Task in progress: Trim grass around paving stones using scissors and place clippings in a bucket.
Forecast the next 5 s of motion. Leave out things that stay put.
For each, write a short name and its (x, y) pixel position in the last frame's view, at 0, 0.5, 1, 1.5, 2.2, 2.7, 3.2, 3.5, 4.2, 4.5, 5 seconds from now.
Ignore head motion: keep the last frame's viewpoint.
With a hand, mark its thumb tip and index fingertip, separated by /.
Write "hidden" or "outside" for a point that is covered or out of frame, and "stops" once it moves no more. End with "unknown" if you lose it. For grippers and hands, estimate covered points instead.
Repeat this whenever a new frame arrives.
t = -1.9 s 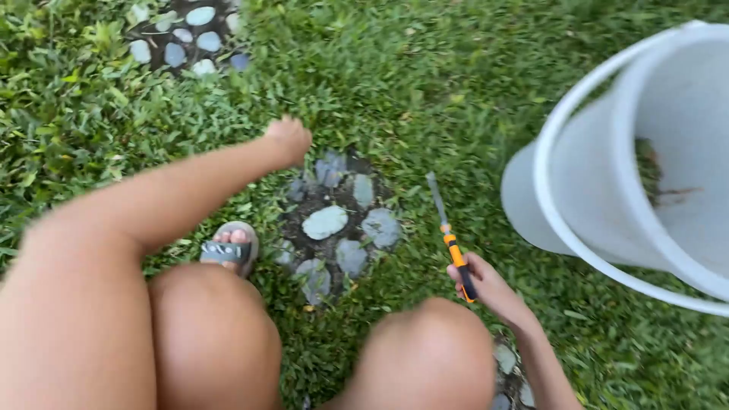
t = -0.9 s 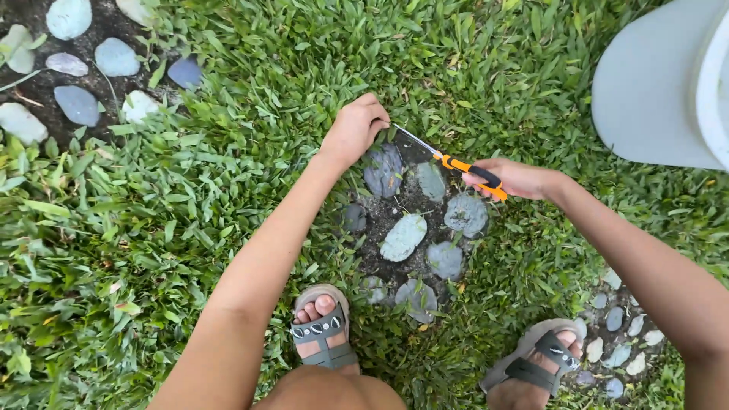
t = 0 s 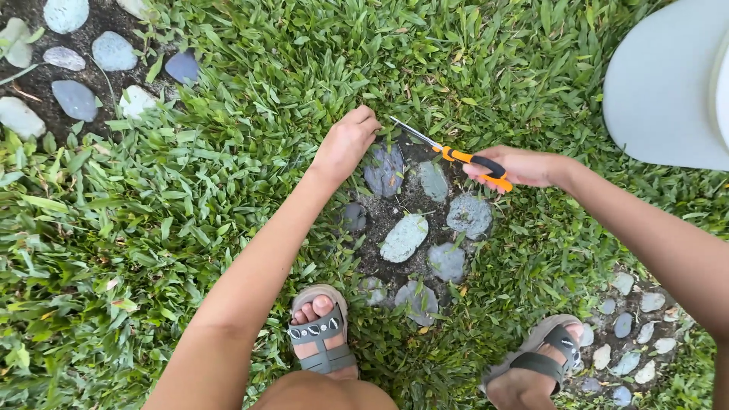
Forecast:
orange and black scissors: (451, 154) (447, 147) (476, 172) (465, 162) (455, 150) (454, 164) (469, 151) (472, 106) (455, 103) (468, 134) (443, 151)
left hand: (375, 138)/(378, 129) (372, 144)/(377, 135) (373, 131)/(376, 124) (376, 134)/(385, 119) (379, 129)/(382, 124) (367, 132)/(366, 127) (362, 129)/(375, 117) (366, 120)/(369, 112) (363, 122)/(366, 113) (363, 128)/(368, 119) (362, 124)/(365, 112)
right hand: (469, 168)/(474, 180) (455, 167)/(484, 169) (486, 200)/(510, 203) (479, 177)/(492, 191) (466, 161)/(481, 178) (465, 188)/(486, 194) (494, 186)/(505, 171) (501, 126)/(512, 96) (486, 113)/(488, 102) (496, 160)/(510, 148) (452, 171)/(467, 181)

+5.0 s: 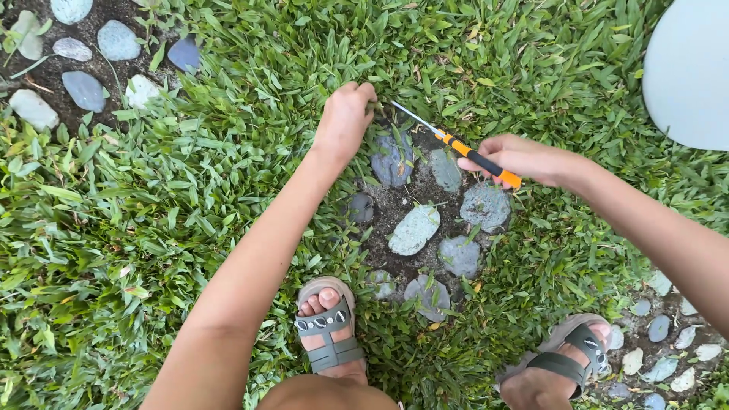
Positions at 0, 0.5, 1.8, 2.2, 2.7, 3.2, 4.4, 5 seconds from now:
orange and black scissors: (451, 141) (463, 74) (451, 69) (432, 70) (480, 141) (366, 228) (342, 193) (339, 251)
left hand: (367, 114)/(370, 100) (370, 109)/(371, 100) (360, 120)/(366, 108) (358, 117)/(367, 106) (374, 149)/(372, 123) (359, 127)/(365, 115) (368, 118)/(377, 113) (342, 129)/(358, 126)
right hand: (460, 162)/(477, 173) (498, 72)/(502, 65) (489, 58)/(491, 52) (464, 61)/(461, 55) (487, 177)/(513, 166) (356, 256)/(356, 262) (327, 207)/(326, 220) (323, 279)/(319, 282)

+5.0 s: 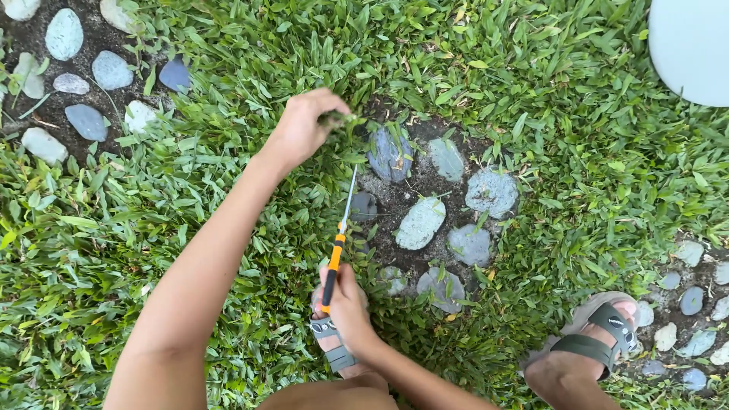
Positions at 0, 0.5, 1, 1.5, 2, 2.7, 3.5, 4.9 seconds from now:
orange and black scissors: (339, 241) (380, 213) (402, 185) (400, 146) (440, 151) (442, 91) (471, 113) (390, 44)
left hand: (331, 123)/(346, 118) (346, 138)/(355, 116) (340, 99)/(349, 89) (339, 109)/(351, 94) (338, 134)/(340, 124) (334, 157)/(338, 137) (354, 168)/(360, 139) (354, 162)/(355, 140)
right hand: (326, 269)/(323, 273) (365, 242)/(363, 249) (393, 220)/(419, 206) (409, 178)/(426, 158) (447, 194)/(472, 161) (481, 101)/(480, 66) (511, 122)/(518, 105) (409, 39)/(427, 1)

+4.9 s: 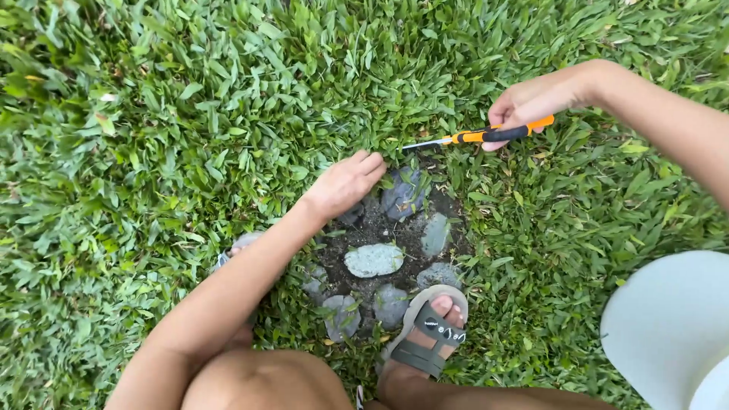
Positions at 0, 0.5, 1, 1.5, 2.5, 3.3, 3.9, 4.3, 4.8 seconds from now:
orange and black scissors: (469, 137) (462, 148) (468, 157) (440, 150) (438, 151) (456, 148) (423, 151) (428, 150) (409, 155)
left hand: (363, 182)/(379, 169) (363, 185)/(383, 166) (361, 183)/(376, 168) (361, 181)/(375, 165) (356, 183)/(369, 171) (344, 191)/(363, 176) (347, 191)/(356, 180) (338, 195)/(347, 187) (336, 199)/(347, 191)
right hand: (484, 150)/(521, 138) (481, 164)/(515, 143) (494, 167)/(526, 160) (455, 159)/(484, 158) (454, 159)/(471, 164) (478, 165)/(508, 150) (438, 162)/(469, 154) (452, 166)/(473, 145) (427, 171)/(458, 153)

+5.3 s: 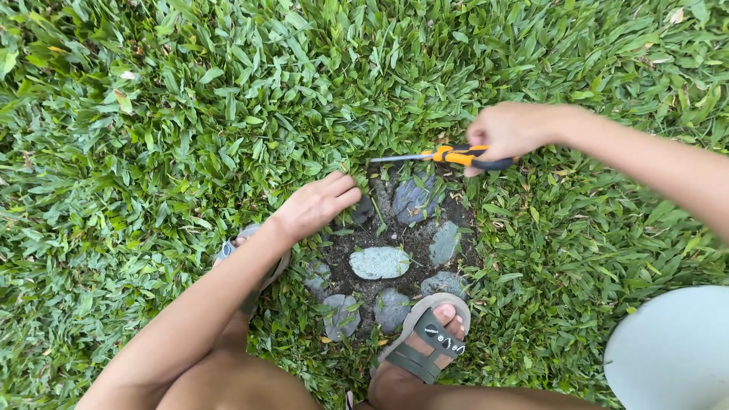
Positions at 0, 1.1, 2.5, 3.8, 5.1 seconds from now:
orange and black scissors: (444, 155) (445, 159) (423, 160) (410, 166) (449, 172)
left hand: (339, 200)/(356, 196) (323, 198)/(348, 177) (332, 204)/(352, 177) (317, 203)/(342, 181) (339, 234)/(357, 209)
right hand: (467, 175)/(496, 157) (460, 181)/(493, 174) (439, 182)/(472, 158) (421, 186)/(454, 175) (464, 206)/(492, 192)

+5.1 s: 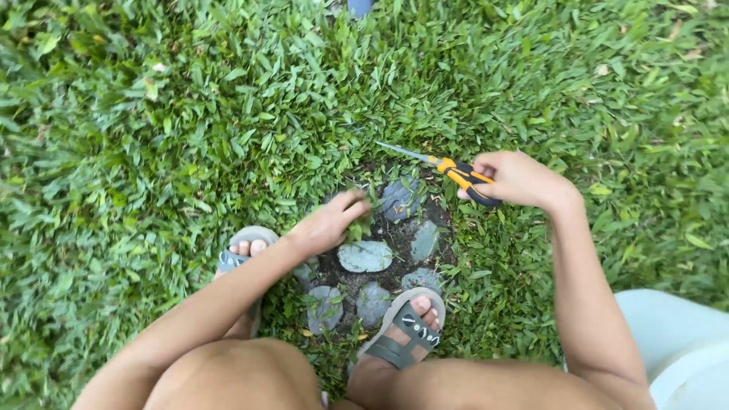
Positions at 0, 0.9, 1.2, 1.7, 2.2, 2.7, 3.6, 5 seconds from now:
orange and black scissors: (448, 167) (403, 343) (408, 310) (550, 396) outside (453, 298) (456, 289) (474, 238)
handful of grass clippings: (358, 224) (387, 200) (402, 222) (531, 242) outside outside hidden hidden
left hand: (346, 226)/(365, 202) (369, 220)/(390, 213) (397, 253)/(413, 229) (547, 264)/(538, 258) outside (377, 178)/(422, 152) (393, 212)/(412, 204) (447, 138)/(451, 133)
right hand: (461, 196)/(484, 186) (370, 354)/(364, 354) (382, 324)/(378, 332) (501, 397)/(508, 401) outside (426, 319)/(424, 316) (435, 311)/(458, 312) (451, 260)/(482, 261)

